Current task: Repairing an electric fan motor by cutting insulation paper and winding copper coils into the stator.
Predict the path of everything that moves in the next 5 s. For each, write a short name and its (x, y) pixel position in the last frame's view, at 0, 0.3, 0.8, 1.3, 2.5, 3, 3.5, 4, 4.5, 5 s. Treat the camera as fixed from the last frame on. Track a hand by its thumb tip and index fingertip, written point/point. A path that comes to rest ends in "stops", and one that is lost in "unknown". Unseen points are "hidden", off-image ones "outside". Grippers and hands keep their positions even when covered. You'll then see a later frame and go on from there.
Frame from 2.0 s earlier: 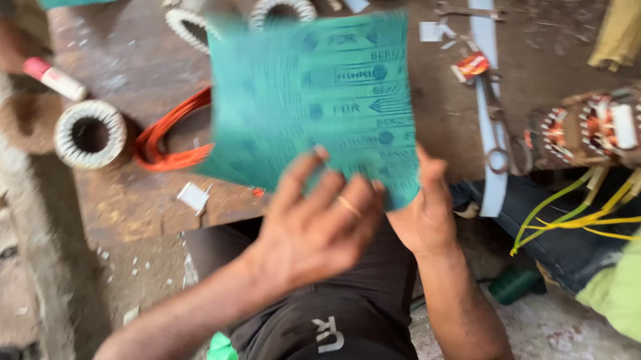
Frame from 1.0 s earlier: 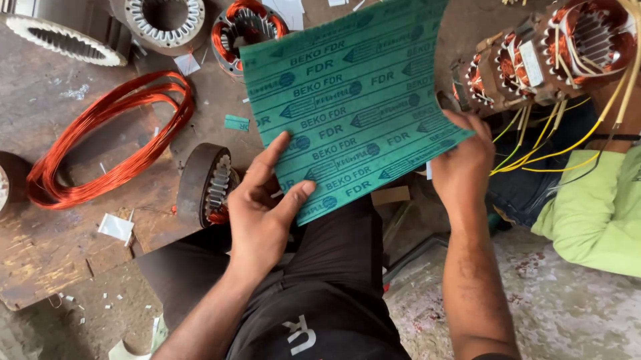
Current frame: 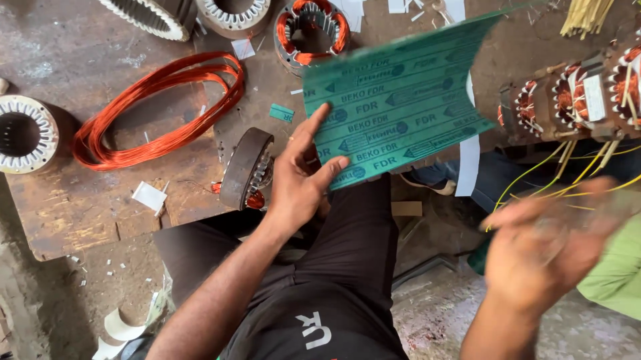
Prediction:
large green insulation paper sheet: (396, 105) (401, 109) (414, 126) (411, 124) (407, 115) (417, 125) (415, 135) (416, 142) (414, 142) (430, 140)
large metal scissors: (551, 228) (371, 249) (364, 227) (365, 224) (369, 218) (374, 214) (378, 217) (371, 207) (368, 206) (373, 186)
left hand: (347, 163)/(327, 106) (348, 159)/(328, 100) (344, 170)/(327, 111) (345, 170)/(332, 114) (354, 174)/(328, 101) (358, 190)/(331, 115) (361, 177)/(336, 96) (357, 184)/(336, 102) (356, 170)/(339, 95) (361, 165)/(341, 87)
right hand: (527, 230)/(590, 180) (361, 297)/(360, 289) (349, 271)/(352, 259) (347, 269)/(354, 264) (349, 266)/(356, 258) (350, 264)/(359, 255) (354, 265)/(358, 259) (352, 256)/(352, 250) (349, 251)/(353, 246) (350, 240)/(356, 235)

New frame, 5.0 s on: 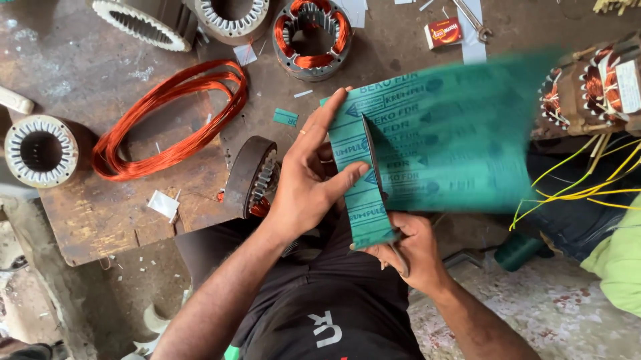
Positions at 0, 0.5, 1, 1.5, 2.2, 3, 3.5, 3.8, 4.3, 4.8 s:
large green insulation paper sheet: (441, 140) (434, 112) (444, 54) (416, 68) stops
large metal scissors: (381, 190) (387, 161) (396, 120) (461, 146) (465, 173) (460, 170) (462, 155) (452, 159) (440, 174) (454, 168)
green insulation paper strip: hidden (368, 155) (380, 112) (373, 154) (388, 225) (394, 196) (396, 183) (373, 176) (366, 149) (380, 161)
small green insulation paper piece: (285, 117) (285, 117) (285, 117) (285, 117) (285, 117) (297, 111) (368, 231) (370, 222) (362, 218) (360, 219)
left hand: (366, 171)/(341, 91) (375, 159)/(351, 72) (388, 117)/(368, 22) (365, 141)/(324, 81) (368, 219)/(352, 192) (288, 110)/(288, 102) (345, 235)/(352, 224) (354, 226)/(357, 218) (344, 219)/(352, 203) (344, 221)/(352, 206)
right hand: (361, 244)/(367, 239) (371, 209)/(366, 189) (372, 173)/(372, 173) (370, 194)/(381, 167) (394, 211)/(404, 183) (393, 210)/(395, 201) (388, 194)/(399, 191) (382, 194)/(395, 175) (377, 217)/(387, 192) (373, 217)/(384, 202)

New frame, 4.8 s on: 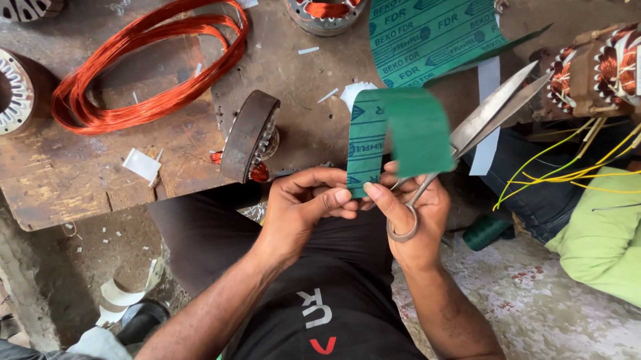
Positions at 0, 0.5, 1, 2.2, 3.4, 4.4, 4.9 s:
large metal scissors: (463, 142) (454, 151) (423, 147) (372, 204) (383, 195) (376, 197) (377, 195)
green insulation paper strip: (386, 130) (387, 146) (378, 179) (383, 133) (372, 69) (383, 75) (387, 68)
left hand: (343, 192)/(351, 177) (340, 190)/(350, 178) (343, 161)/(344, 156) (349, 127)/(346, 129) (345, 115)/(347, 86) (377, 143)/(376, 68) (380, 155)/(383, 76)
right hand: (374, 190)/(385, 174) (373, 193)/(379, 185) (374, 217)/(372, 214) (347, 239)/(358, 237) (356, 232)/(365, 230) (352, 239)/(363, 237) (351, 236)/(363, 233)

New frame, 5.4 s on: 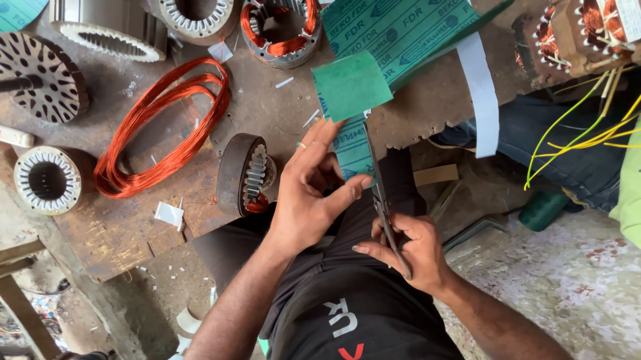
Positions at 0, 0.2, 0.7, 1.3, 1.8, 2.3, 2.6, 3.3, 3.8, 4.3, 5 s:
large metal scissors: (381, 200) (380, 205) (384, 201) (385, 198) (386, 197) (383, 191) (390, 187) (392, 185) (435, 194) (434, 185) (432, 185)
green insulation paper strip: (351, 105) (353, 125) (348, 125) (352, 135) (352, 145) (354, 160) (368, 183) (380, 225) (378, 223) (316, 208) (293, 247)
left hand: (366, 186)/(344, 117) (359, 161)/(348, 98) (366, 176)/(346, 87) (371, 192)/(357, 109) (367, 185)/(348, 101) (363, 171)/(338, 82) (376, 192)/(358, 105) (379, 203)/(360, 116) (374, 197)/(345, 109) (295, 183)/(261, 149) (272, 249)/(255, 205)
right hand: (361, 248)/(377, 241) (359, 251)/(375, 245) (363, 251)/(381, 242) (363, 249)/(377, 236) (362, 247)/(365, 217) (361, 253)/(366, 232) (367, 248)/(367, 215) (364, 244)/(367, 207) (392, 237)/(386, 217) (387, 240)/(385, 212) (379, 239)/(379, 211)

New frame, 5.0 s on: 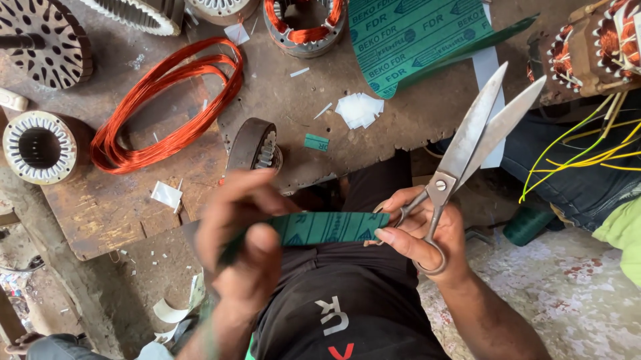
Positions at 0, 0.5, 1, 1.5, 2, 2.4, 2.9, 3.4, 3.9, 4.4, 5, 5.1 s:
large metal scissors: (446, 182) (383, 215) (366, 220) (356, 190) (344, 179) stops
green insulation paper strip: (306, 229) (325, 220) (339, 195) (326, 160) (319, 148) (314, 145) (297, 152) (303, 149) (300, 147) (299, 140) (294, 140) (293, 141)
left hand: (291, 224)/(276, 180) (344, 185)/(337, 161) (354, 165)/(351, 145) (333, 135)/(326, 119) (329, 132)/(320, 117) (317, 134)/(314, 116) (311, 133)/(311, 115) (319, 129)/(313, 112) (323, 129)/(315, 114) (318, 129)/(311, 115) (317, 130)/(311, 114) (307, 132)/(310, 112)
right hand: (387, 231)/(390, 203) (361, 259)/(365, 253) (341, 255)/(356, 235) (337, 234)/(348, 211) (330, 219)/(349, 211) (327, 223)/(342, 202) (329, 220)/(345, 205) (331, 220)/(347, 209) (330, 219)/(349, 209) (332, 220)/(346, 197) (332, 217)/(349, 209) (331, 219)/(346, 204)

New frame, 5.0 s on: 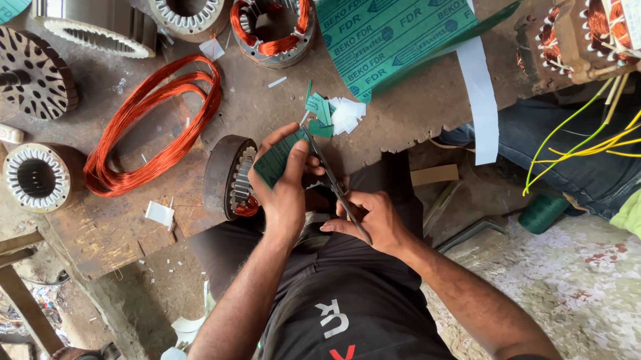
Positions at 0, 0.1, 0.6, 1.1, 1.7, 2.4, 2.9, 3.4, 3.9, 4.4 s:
large green insulation paper sheet: (396, 42) (396, 42) (396, 42) (396, 42) (396, 42) (396, 42) (396, 42) (429, 3) outside outside
large metal scissors: (335, 185) (337, 185) (335, 189) (334, 184) (337, 188) (338, 190) (346, 184) (419, 89) (391, 39) (391, 39)
green insulation paper strip: (278, 157) (278, 158) (281, 157) (281, 157) (290, 154) (294, 153) (294, 154) (282, 77) (284, 81) (280, 84)
left hand: (301, 145)/(295, 128) (291, 149)/(292, 127) (302, 146)/(294, 131) (294, 150)/(293, 129) (305, 148)/(299, 130) (307, 149)/(300, 131) (304, 149)/(303, 133) (288, 95)/(293, 77) (287, 91)/(218, 65) (316, 223)/(314, 199)
right hand: (327, 228)/(344, 218) (326, 231)/(341, 214) (323, 237)/(337, 211) (326, 230)/(343, 216) (325, 230)/(340, 213) (324, 235)/(338, 210) (333, 229)/(348, 217) (391, 137)/(413, 130) (398, 100)/(400, 65) (335, 173)/(332, 162)

